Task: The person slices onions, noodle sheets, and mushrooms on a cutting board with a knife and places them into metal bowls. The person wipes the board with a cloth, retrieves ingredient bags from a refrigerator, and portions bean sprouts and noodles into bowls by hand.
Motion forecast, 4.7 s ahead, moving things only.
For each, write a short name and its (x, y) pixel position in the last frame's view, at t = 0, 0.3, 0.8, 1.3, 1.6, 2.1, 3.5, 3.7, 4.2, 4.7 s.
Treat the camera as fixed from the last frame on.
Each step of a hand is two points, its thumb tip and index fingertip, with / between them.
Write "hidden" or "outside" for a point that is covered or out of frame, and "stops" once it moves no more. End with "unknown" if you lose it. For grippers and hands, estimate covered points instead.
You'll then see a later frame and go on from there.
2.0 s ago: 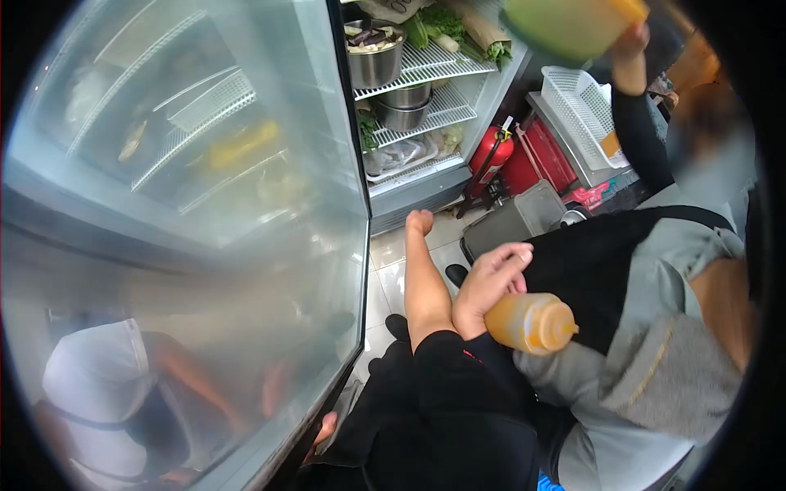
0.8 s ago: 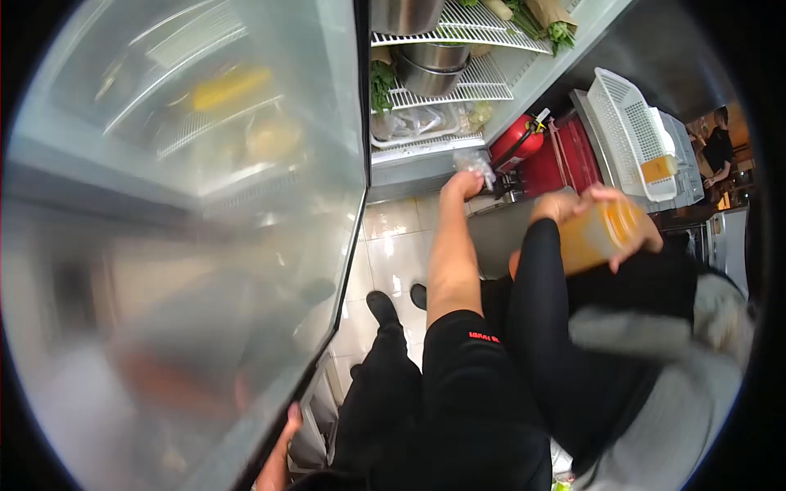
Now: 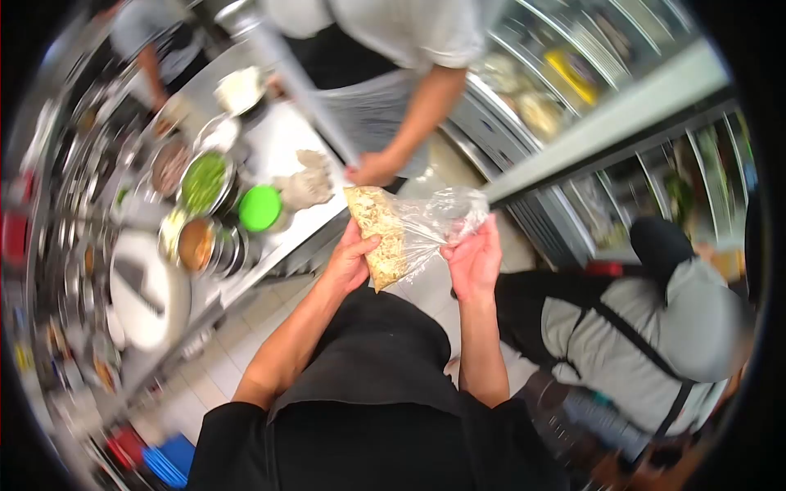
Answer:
small clear bag of bean sprouts: (395, 233) (298, 288) (170, 399) (114, 355) (117, 344) (117, 347) (105, 353) (101, 353) (113, 343) (108, 351)
empty shallow metal bowl: hidden hidden (132, 216) (132, 216) (151, 187) hidden (108, 282) (112, 276) stops
left hand: (380, 238)/(375, 206) (295, 310)/(271, 269) (189, 404)/(171, 375) (116, 357)/(118, 343) (115, 348)/(118, 341) (105, 339)/(108, 333) (88, 337)/(93, 334) (82, 337)/(89, 334) (93, 331)/(99, 332) (87, 326)/(92, 328)
right hand: (489, 218)/(472, 213) (350, 271)/(361, 214) (141, 390)/(136, 378) (131, 366)/(123, 359) (136, 215)/(139, 210) (136, 201)/(134, 200) (82, 328)/(72, 317) (84, 351)/(79, 353) (129, 344)/(126, 338) (124, 339)/(120, 334)

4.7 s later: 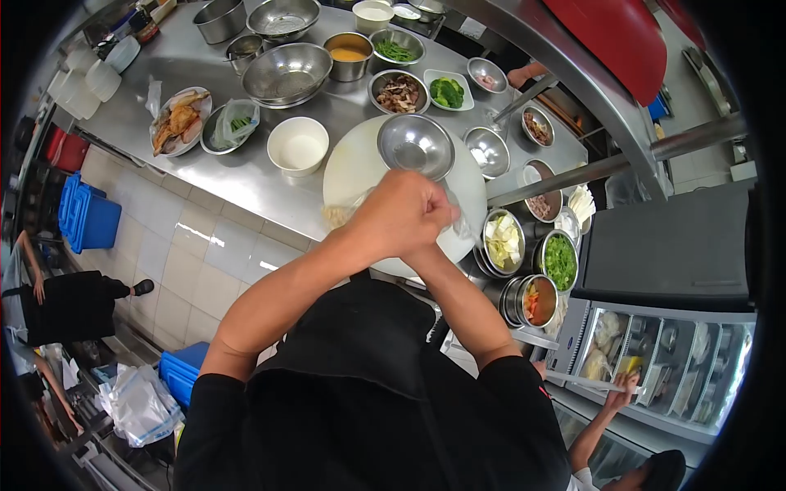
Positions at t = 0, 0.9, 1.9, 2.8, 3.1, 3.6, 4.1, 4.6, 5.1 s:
small clear bag of bean sprouts: (346, 214) (389, 208) (377, 216) (366, 212) (366, 212) (380, 215) (388, 211) (382, 225) (389, 212)
left hand: (451, 212)/(438, 216) (358, 188)/(363, 199) (344, 201)/(338, 189) (349, 215)/(347, 180) (343, 210)/(341, 181) (349, 213)/(349, 187) (358, 217)/(364, 190) (348, 214)/(353, 189) (370, 214)/(363, 195)
right hand: (366, 224)/(363, 208) (379, 213)/(382, 189) (386, 221)/(383, 199) (369, 220)/(367, 205) (388, 224)/(381, 206) (380, 223)/(375, 204) (381, 220)/(386, 207) (387, 218)/(386, 197) (381, 220)/(380, 210)

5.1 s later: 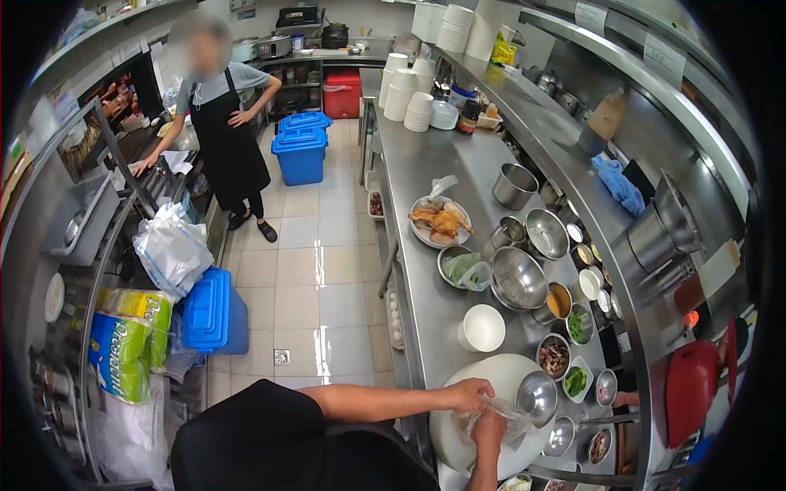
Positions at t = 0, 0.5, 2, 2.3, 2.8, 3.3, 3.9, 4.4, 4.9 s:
small clear bag of bean sprouts: (489, 417) (489, 419) (531, 451) (533, 443) (472, 428) (471, 436) outside outside outside
left hand: (483, 408)/(490, 396) (495, 403)/(499, 386) (522, 431)/(516, 427) (535, 441)/(533, 424) (493, 412)/(492, 412) (519, 403)/(515, 399) outside outside outside
right hand: (477, 417)/(482, 412) (491, 420)/(498, 411) (514, 462)/(520, 442) (523, 463)/(529, 438) (504, 409)/(502, 402) (496, 450)/(504, 449) (377, 489)/(376, 489) outside outside

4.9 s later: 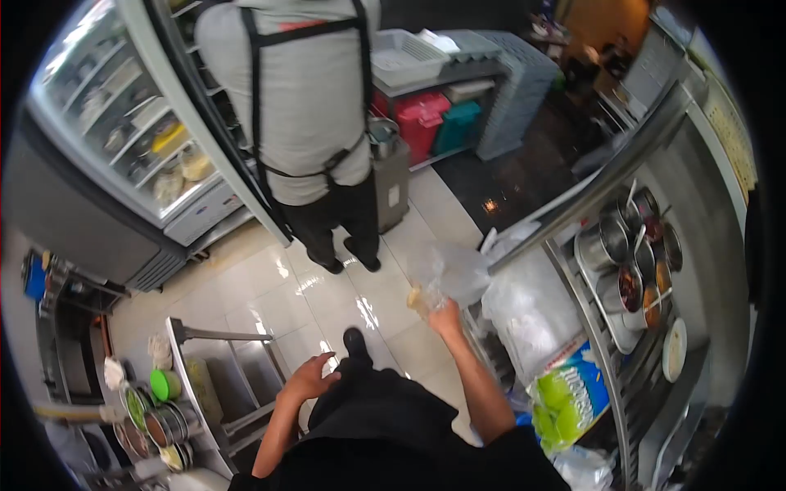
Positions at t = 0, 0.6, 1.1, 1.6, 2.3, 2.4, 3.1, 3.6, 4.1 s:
small clear bag of bean sprouts: (422, 300) (418, 246) (455, 267) (457, 266) hidden hidden hidden hidden hidden
left hand: (338, 373)/(331, 351) (323, 282)/(317, 269) (367, 218)/(358, 213) (373, 227)/(365, 222) (372, 231)/(362, 226) (373, 231)/(363, 226) (370, 232)/(359, 230) (352, 295)/(346, 297) (351, 315)/(346, 315)
right hand: (426, 301)/(428, 293) (427, 251)/(429, 243) (456, 270)/(458, 271) (463, 271)/(464, 275) (474, 260)/(475, 263) (470, 262)/(470, 264) (437, 259)/(438, 263) (436, 241)/(437, 244) (384, 128)/(382, 126)

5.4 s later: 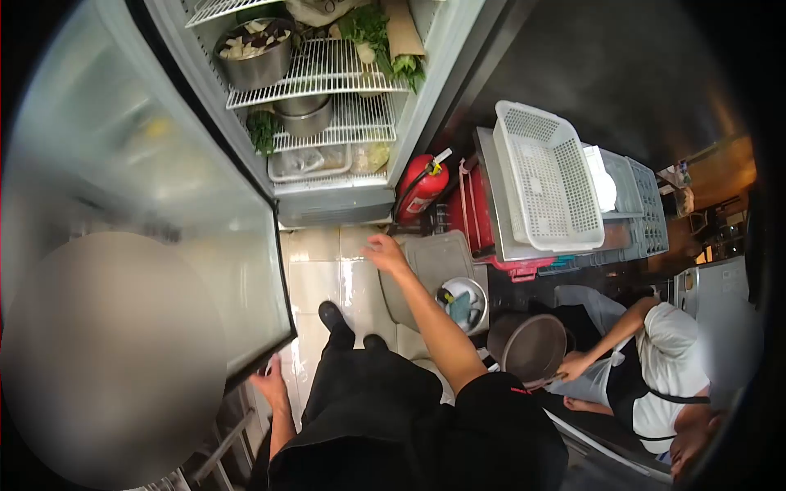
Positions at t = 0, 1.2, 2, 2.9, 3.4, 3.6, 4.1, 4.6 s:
glass refrigerator door: (154, 233) (183, 224) (167, 233) (66, 207) stops
fuller knotted clear bag of bean sprouts: (371, 156) (371, 156) (364, 200) (207, 434) (139, 443) (112, 433) (86, 392) (109, 394)
left hand: (275, 358)/(254, 359) (202, 354)/(196, 360) (203, 360)/(196, 360) (187, 385)/(182, 367) (131, 423)/(124, 426) (103, 416)/(103, 423) (95, 394)/(95, 400) (120, 401)/(120, 407)
right hand: (359, 249)/(366, 241) (377, 146)/(386, 136) (363, 205)/(370, 198) (208, 433)/(203, 421) (120, 440)/(116, 432) (97, 427)/(96, 421) (78, 392)/(78, 394) (86, 439)/(87, 440)

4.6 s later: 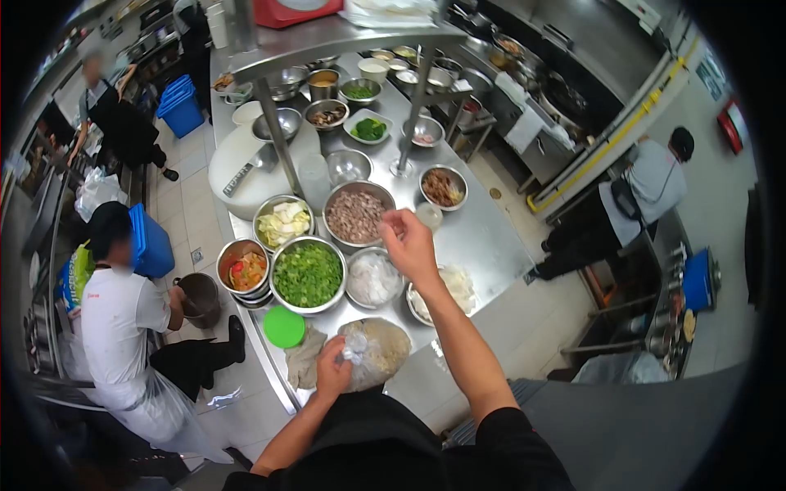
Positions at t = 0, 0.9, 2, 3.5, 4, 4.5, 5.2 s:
fuller knotted clear bag of bean sprouts: (372, 351) (377, 338) (400, 338) (386, 357) (407, 367) (379, 358) (382, 359)
metal bowl of sliced mushrooms: (325, 115) (310, 91) (495, 264) stops
left hand: (346, 360)/(346, 345) (349, 351)/(349, 336) (383, 344)/(361, 329) (315, 346)/(314, 346) (373, 325)/(371, 314) (368, 348)/(360, 340) (348, 348)/(338, 340)
right hand: (384, 226)/(387, 219) (319, 107)/(323, 97) (511, 296)/(507, 279) (395, 327)/(395, 328) (383, 351)/(380, 332) (372, 347)/(374, 340) (407, 314)/(406, 317)

